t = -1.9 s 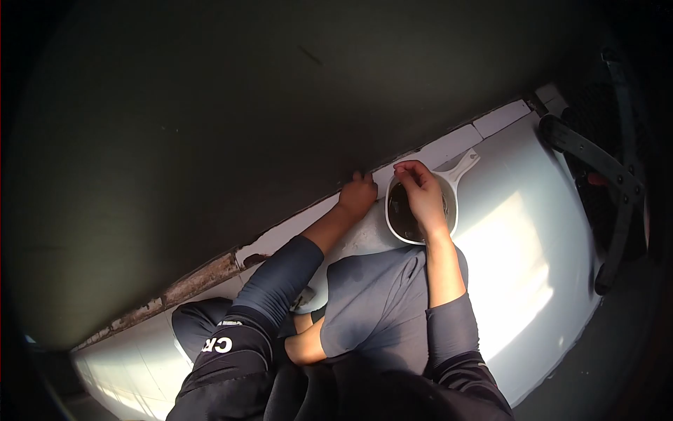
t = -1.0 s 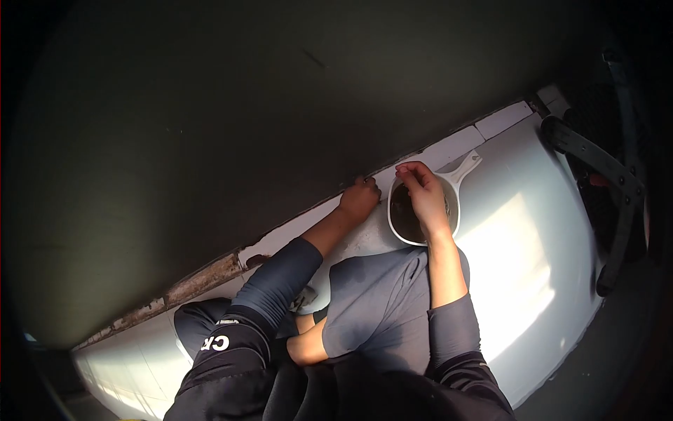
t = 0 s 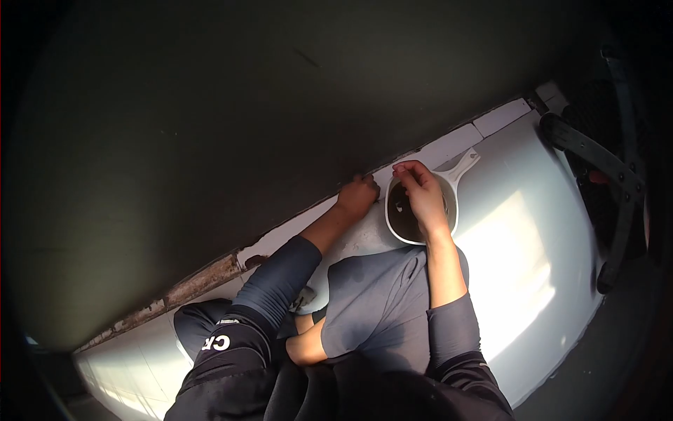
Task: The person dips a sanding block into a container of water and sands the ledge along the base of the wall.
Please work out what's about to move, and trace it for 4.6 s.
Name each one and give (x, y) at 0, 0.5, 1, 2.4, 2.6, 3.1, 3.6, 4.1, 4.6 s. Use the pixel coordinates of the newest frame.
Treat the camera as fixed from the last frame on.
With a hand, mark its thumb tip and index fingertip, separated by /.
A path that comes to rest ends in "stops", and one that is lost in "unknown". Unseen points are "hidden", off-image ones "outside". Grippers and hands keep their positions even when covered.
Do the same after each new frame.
small sanding block wrapped in grey sandpaper: (369, 184) (352, 198) (357, 194) (366, 189) (341, 205) (342, 204) (350, 197) (325, 213) (330, 213)
left hand: (368, 195)/(371, 189) (353, 205)/(358, 191) (356, 206)/(367, 195) (357, 205)/(371, 197) (338, 216)/(351, 207) (340, 214)/(351, 207) (346, 210)/(358, 205) (325, 222)/(335, 212) (329, 220)/(340, 211)

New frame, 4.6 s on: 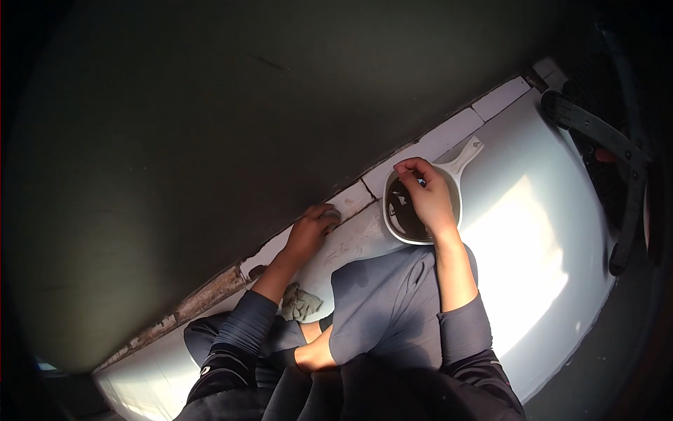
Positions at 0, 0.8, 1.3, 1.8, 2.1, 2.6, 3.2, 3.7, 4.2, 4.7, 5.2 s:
small sanding block wrapped in grey sandpaper: (329, 217) (351, 199) (347, 203) (339, 208) (364, 191) (365, 191) (363, 193) (338, 210) (320, 221) (347, 203) (353, 198)
left hand: (329, 225)/(339, 214) (349, 212)/(360, 207) (345, 216)/(357, 211) (337, 221)/(348, 217) (358, 208)/(368, 202) (358, 209)/(367, 203) (356, 211)/(366, 205) (334, 224)/(346, 217) (320, 233)/(332, 228) (341, 221)/(351, 215) (347, 217)/(356, 210)

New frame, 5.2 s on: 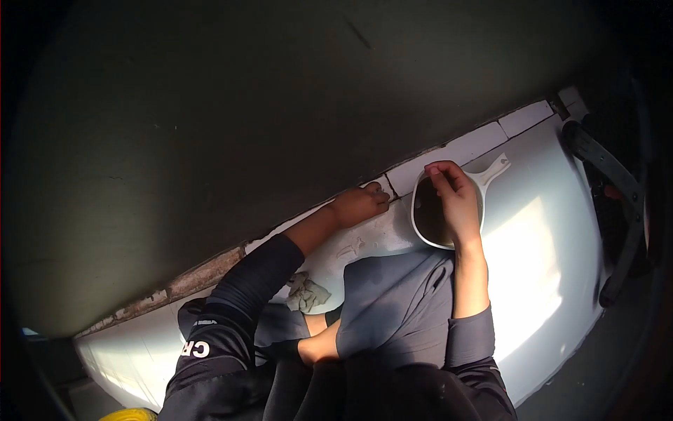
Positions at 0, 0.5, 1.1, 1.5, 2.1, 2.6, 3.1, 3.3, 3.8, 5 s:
small sanding block wrapped in grey sandpaper: (376, 193) (341, 212) (324, 220) (378, 194) (346, 210) (320, 222) (366, 199) (321, 221) (393, 185) (370, 191)
left hand: (368, 211)/(378, 206) (336, 225)/(347, 221) (322, 232)/(334, 228) (366, 211)/(376, 207) (338, 224)/(350, 219) (317, 236)/(330, 230) (358, 214)/(369, 210) (319, 233)/(333, 228) (385, 201)/(394, 196) (367, 203)/(376, 192)

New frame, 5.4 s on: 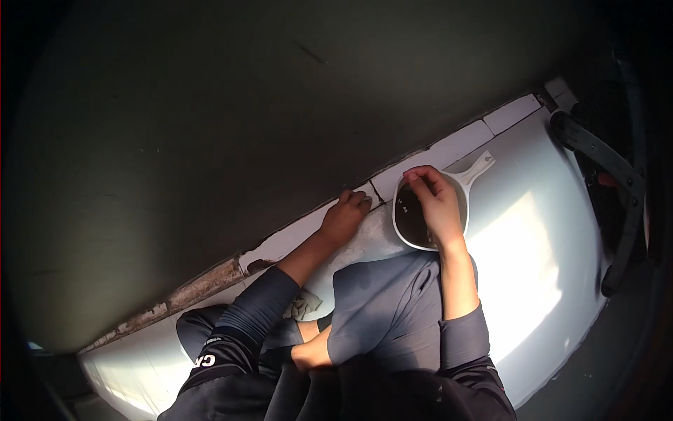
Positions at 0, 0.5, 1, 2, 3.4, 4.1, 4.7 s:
small sanding block wrapped in grey sandpaper: (359, 200) (366, 193) (374, 191) (377, 188) (377, 189) (379, 189) (378, 178)
left hand: (357, 213)/(367, 198) (371, 205)/(372, 192) (373, 200)/(378, 191) (373, 197)/(374, 193) (375, 198)/(376, 194) (377, 197)/(377, 193) (378, 191)/(376, 187)

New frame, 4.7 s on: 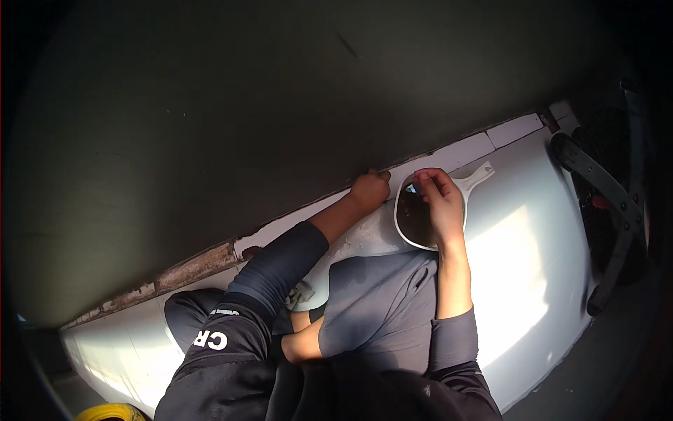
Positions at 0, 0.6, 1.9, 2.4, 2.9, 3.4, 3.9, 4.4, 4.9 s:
small sanding block wrapped in grey sandpaper: (382, 177) (381, 179) (328, 209) (327, 235) (372, 239) (435, 211) (448, 207) (434, 209) (428, 214)
left hand: (380, 189)/(379, 185) (377, 192)/(378, 189) (333, 212)/(333, 192) (303, 243)/(318, 217) (349, 249)/(353, 241) (419, 225)/(416, 218) (407, 272)/(409, 257) (410, 280)/(413, 268) (409, 229)/(396, 207)
right hand: (422, 172)/(416, 171) (422, 171)/(416, 171) (417, 179)/(415, 178) (359, 251)/(358, 209) (360, 267)/(360, 217) (446, 217)/(431, 186) (439, 207)/(454, 190) (429, 212)/(435, 192) (431, 219)/(429, 198)

